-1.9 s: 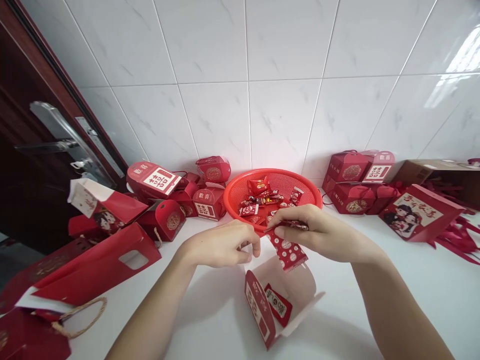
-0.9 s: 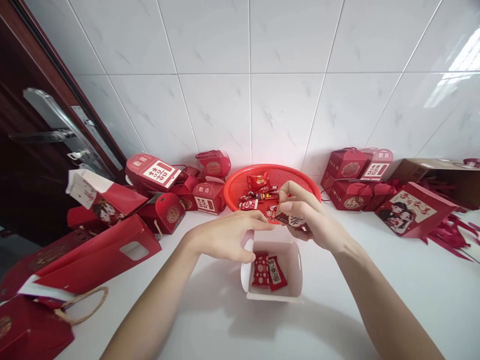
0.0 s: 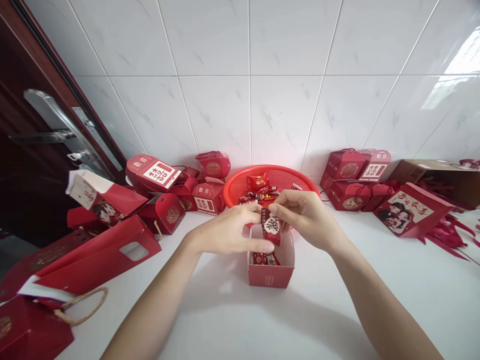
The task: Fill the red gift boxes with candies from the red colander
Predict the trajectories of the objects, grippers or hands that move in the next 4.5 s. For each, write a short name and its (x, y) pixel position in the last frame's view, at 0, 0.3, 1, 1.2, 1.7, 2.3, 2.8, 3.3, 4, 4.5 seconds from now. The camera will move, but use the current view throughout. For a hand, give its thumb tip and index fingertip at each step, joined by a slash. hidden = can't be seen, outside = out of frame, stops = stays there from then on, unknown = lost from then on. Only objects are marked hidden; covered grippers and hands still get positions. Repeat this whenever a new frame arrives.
red gift box with white label: (271, 262) (271, 261) (271, 265) (271, 265) (273, 268) (275, 269) (274, 269) (274, 270) (270, 270) (272, 278)
dark red candy packet with white emblem: (271, 226) (267, 218) (277, 247) (275, 265) (275, 265) (275, 265) (275, 265) hidden hidden hidden
left hand: (275, 248)/(269, 240) (270, 228)/(269, 231) (261, 291)/(263, 243) (260, 295)/(260, 249) (267, 298)/(261, 242) (273, 280)/(262, 252) (256, 281)/(258, 251) (266, 294)/(263, 266) (265, 263)/(269, 247) (275, 281)/(276, 251)
right hand: (265, 205)/(276, 218) (268, 212)/(272, 215) (279, 236)/(274, 246) (285, 232)/(281, 240) (299, 251)/(301, 247) (305, 250)/(300, 245) (301, 279)/(298, 247) (291, 250)/(291, 241) (285, 270)/(283, 269) (291, 265)/(282, 255)

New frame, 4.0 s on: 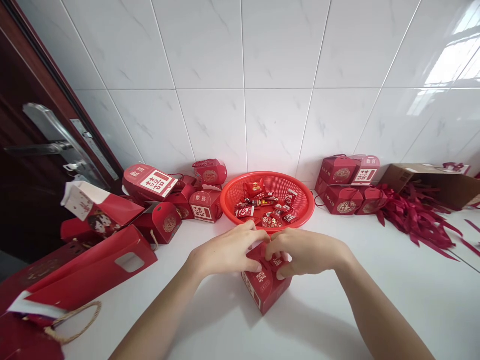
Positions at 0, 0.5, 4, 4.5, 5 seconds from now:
red gift box with white label: (267, 277) (269, 285) (388, 215) stops
red gift box with gold emblem and rope handle: (26, 339) (26, 339) (115, 340) (172, 325) (248, 299)
left hand: (263, 270)/(267, 254) (273, 287)/(273, 257) (137, 317)/(140, 301) (157, 294)/(152, 292) (249, 281)/(256, 260)
right hand: (282, 276)/(280, 275) (287, 271)/(279, 261) (311, 277)/(335, 291) (308, 282)/(332, 295) (303, 276)/(315, 292)

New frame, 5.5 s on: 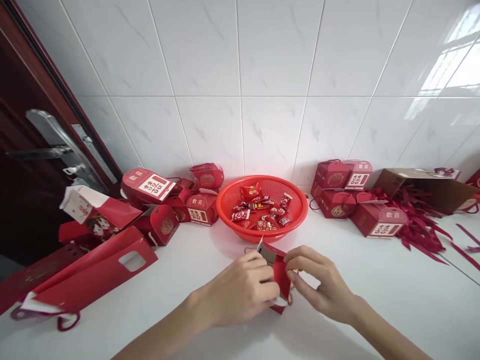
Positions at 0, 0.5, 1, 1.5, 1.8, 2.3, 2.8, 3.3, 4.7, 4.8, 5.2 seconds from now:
red gift box with gold emblem and rope handle: (271, 277) (265, 275) (263, 275) (256, 286) (258, 285) (257, 277) stops
left hand: (275, 291)/(271, 300) (264, 269)/(259, 287) (260, 260)/(273, 256) (258, 287)/(271, 255) (269, 339)/(267, 258) (271, 312)/(269, 265) (254, 232)/(259, 226) (262, 239)/(269, 226) (278, 207)/(271, 212) (277, 210)/(273, 212) (276, 231)/(284, 225)
right hand: (292, 269)/(290, 280) (277, 263)/(277, 266) (292, 276)/(284, 256) (275, 278)/(269, 272) (269, 306)/(269, 270) (275, 275)/(273, 251) (275, 195)/(276, 199) (276, 200)/(275, 202) (273, 203)/(282, 207) (273, 203)/(285, 207) (285, 193)/(287, 194)

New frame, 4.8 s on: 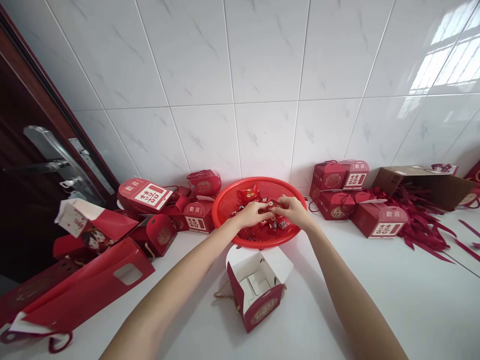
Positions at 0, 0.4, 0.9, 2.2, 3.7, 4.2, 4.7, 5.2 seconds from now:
long red candy packets: hidden (285, 201) (288, 196) (287, 196) (279, 196) (275, 201) (277, 199) (281, 196)
left hand: (276, 215)/(272, 217) (276, 237)/(284, 230) (271, 223)/(265, 222) (271, 201)/(275, 199) (240, 207)/(245, 189) (243, 225)/(253, 217) (244, 210)/(250, 208) (247, 218)/(255, 217)
right hand: (271, 208)/(283, 211) (282, 197)/(285, 198) (283, 192)/(286, 198) (276, 194)/(279, 191) (269, 200)/(271, 194) (266, 208)/(270, 205) (268, 203)/(271, 201) (271, 197)/(273, 195)

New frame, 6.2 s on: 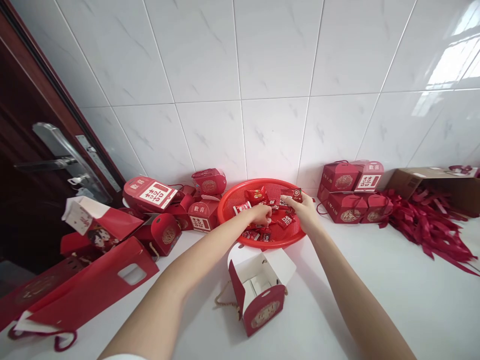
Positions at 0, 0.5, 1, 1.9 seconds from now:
long red candy packets: (292, 196) (294, 195) (284, 204) (294, 211)
small red candy with round label: (269, 215) (270, 200) (257, 208) (255, 208)
left hand: (265, 227)/(270, 222) (276, 204)/(271, 207) (267, 213)/(261, 229) (252, 206)/(247, 204)
right hand: (281, 195)/(283, 193) (285, 189)/(285, 193) (268, 211)/(266, 203) (283, 206)/(280, 204)

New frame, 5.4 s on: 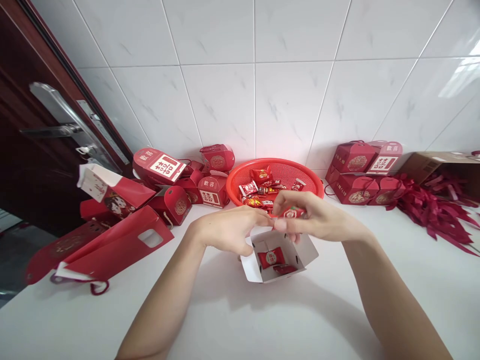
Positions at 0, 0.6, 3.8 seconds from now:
long red candy packets: (291, 214) (283, 196) hidden
left hand: (247, 251)/(275, 235) (284, 220)/(265, 225) (271, 258)/(275, 242)
right hand: (273, 230)/(279, 221) (284, 186)/(287, 194) (292, 284)/(288, 278)

